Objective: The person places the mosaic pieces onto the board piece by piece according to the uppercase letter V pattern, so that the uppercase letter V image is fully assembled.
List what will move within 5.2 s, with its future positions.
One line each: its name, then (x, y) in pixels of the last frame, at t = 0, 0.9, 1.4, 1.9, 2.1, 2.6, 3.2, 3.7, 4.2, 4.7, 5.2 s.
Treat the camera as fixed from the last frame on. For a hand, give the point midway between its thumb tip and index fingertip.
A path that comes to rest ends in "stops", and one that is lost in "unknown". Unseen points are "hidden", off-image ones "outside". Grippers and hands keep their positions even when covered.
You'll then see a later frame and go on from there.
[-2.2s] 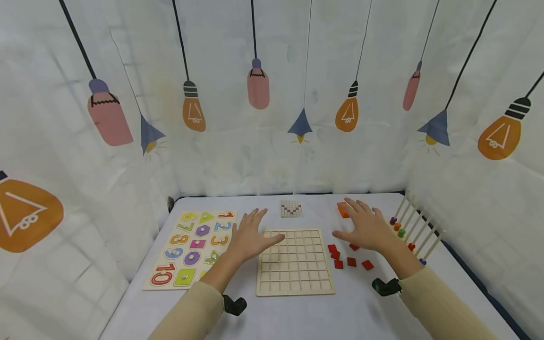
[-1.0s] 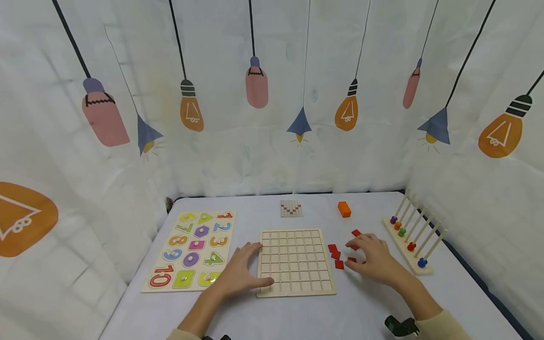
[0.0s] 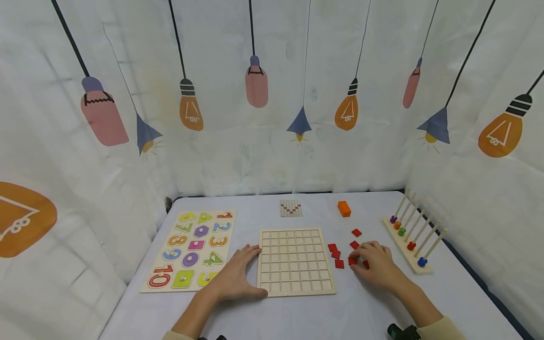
red square mosaic tile: (351, 261) (349, 256) (334, 253) (318, 257) (313, 259) (300, 268) (296, 274) stops
right hand: (344, 267) (341, 261) (324, 258) (309, 262) (303, 266) (290, 275) (285, 279) (283, 280) (283, 280) (285, 279) (299, 270)

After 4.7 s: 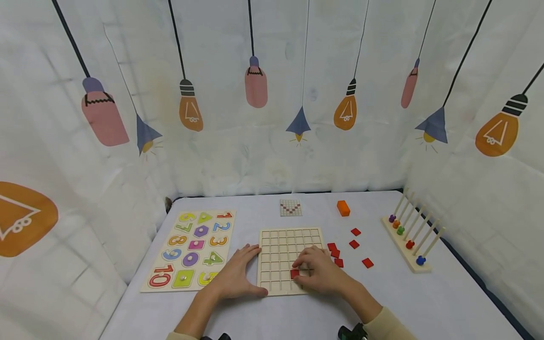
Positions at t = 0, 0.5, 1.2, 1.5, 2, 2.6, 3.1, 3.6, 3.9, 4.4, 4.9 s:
red square mosaic tile: (338, 263) (338, 263) (338, 263) (338, 263) (338, 262) (339, 262) (338, 262) (337, 258) (329, 254) (318, 251) (308, 254)
right hand: (285, 278) (299, 269) (323, 262) (330, 264) (334, 267) (334, 268) (334, 268) (332, 263) (324, 260) (312, 255) (302, 259)

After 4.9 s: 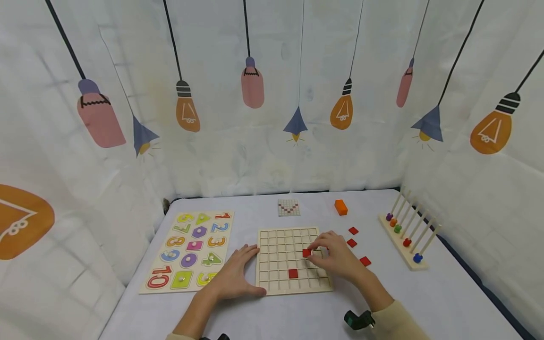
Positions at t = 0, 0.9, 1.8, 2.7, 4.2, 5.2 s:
red square mosaic tile: (306, 253) (289, 261) (283, 265) stops
right hand: (300, 258) (281, 266) (273, 269) (273, 269) (305, 256) (325, 255)

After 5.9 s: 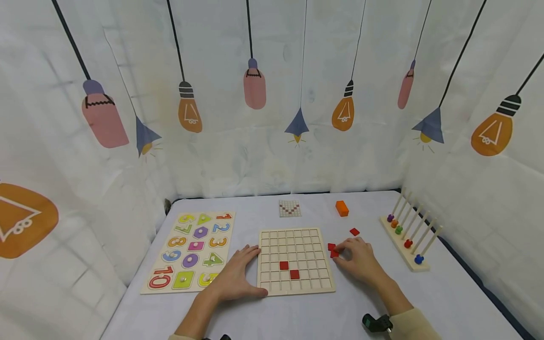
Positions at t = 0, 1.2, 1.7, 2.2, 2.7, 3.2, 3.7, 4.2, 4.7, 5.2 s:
red square mosaic tile: (334, 254) (336, 258) (333, 256) (324, 252) (309, 250) (299, 249) (284, 250) (276, 254) stops
right hand: (328, 257) (328, 263) (325, 261) (315, 256) (300, 256) (288, 253) (273, 254) (265, 258) stops

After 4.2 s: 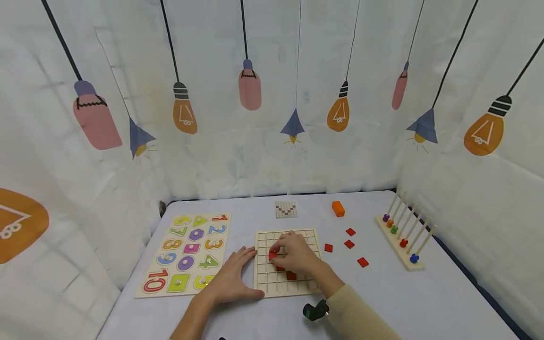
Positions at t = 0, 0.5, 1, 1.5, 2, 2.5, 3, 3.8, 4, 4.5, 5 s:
right hand: (261, 260) (259, 262) (259, 263) (262, 262) (274, 262) (296, 258) (316, 253) (323, 251) stops

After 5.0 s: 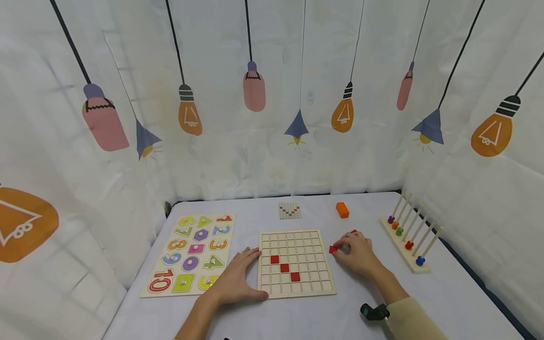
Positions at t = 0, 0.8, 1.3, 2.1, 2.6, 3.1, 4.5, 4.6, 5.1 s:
red square mosaic tile: (333, 249) (318, 251) (296, 254) (276, 252) (268, 250) stops
right hand: (326, 254) (311, 255) (288, 258) (266, 256) (258, 253) (256, 254) (269, 257) (272, 258) (293, 259)

